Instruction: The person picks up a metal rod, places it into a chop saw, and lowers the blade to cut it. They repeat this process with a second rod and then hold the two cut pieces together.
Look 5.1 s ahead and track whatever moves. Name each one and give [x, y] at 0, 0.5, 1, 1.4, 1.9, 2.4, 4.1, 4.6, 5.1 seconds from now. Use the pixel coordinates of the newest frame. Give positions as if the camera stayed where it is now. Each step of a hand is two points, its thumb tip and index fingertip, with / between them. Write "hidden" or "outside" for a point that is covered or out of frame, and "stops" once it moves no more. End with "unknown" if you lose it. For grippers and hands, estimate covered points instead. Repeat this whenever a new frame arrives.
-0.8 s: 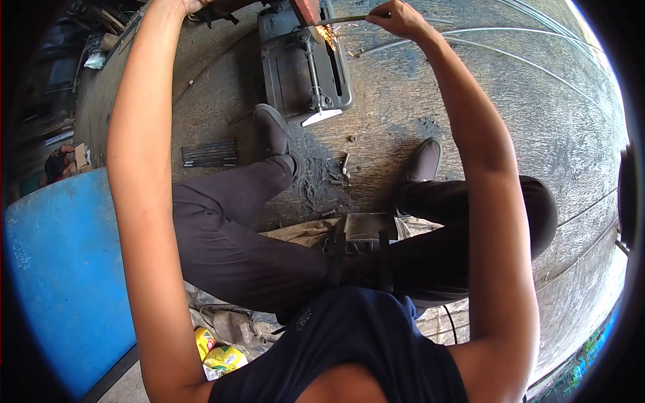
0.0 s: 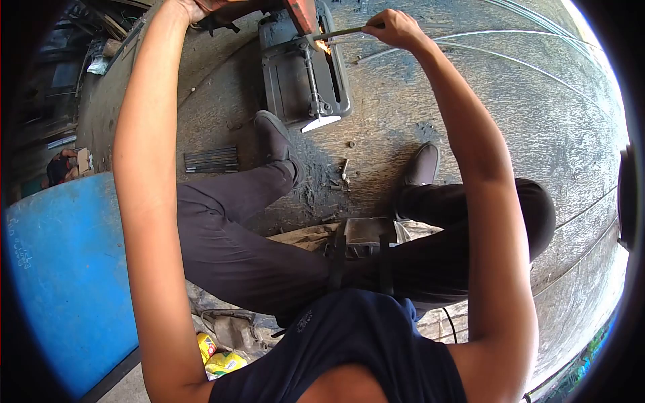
short metal rod: [371, 28] [421, 66] [414, 55] [439, 13] [438, 13] [417, 48] hidden hidden hidden
chop saw head with red guard and handle: [277, 8] outside outside outside outside outside hidden hidden hidden
right hand: [365, 28]/[370, 24] [427, 56]/[417, 42] [406, 49]/[408, 58] [430, 20]/[430, 9] [440, 14]/[427, 0] [414, 34]/[399, 34] unknown

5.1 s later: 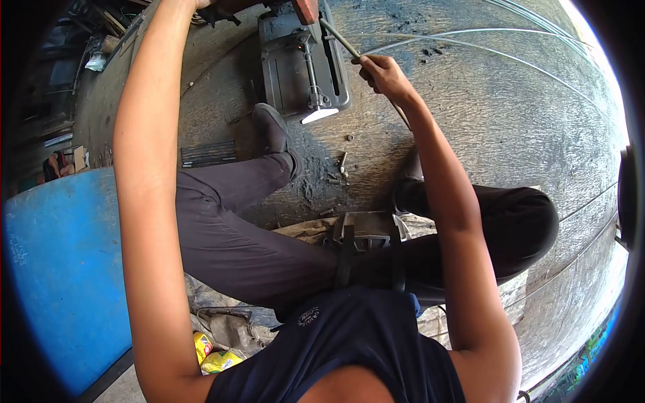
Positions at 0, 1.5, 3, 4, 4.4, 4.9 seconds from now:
short metal rod: hidden [383, 24] hidden outside hidden outside
chop saw head with red guard and handle: hidden [281, 7] outside stops

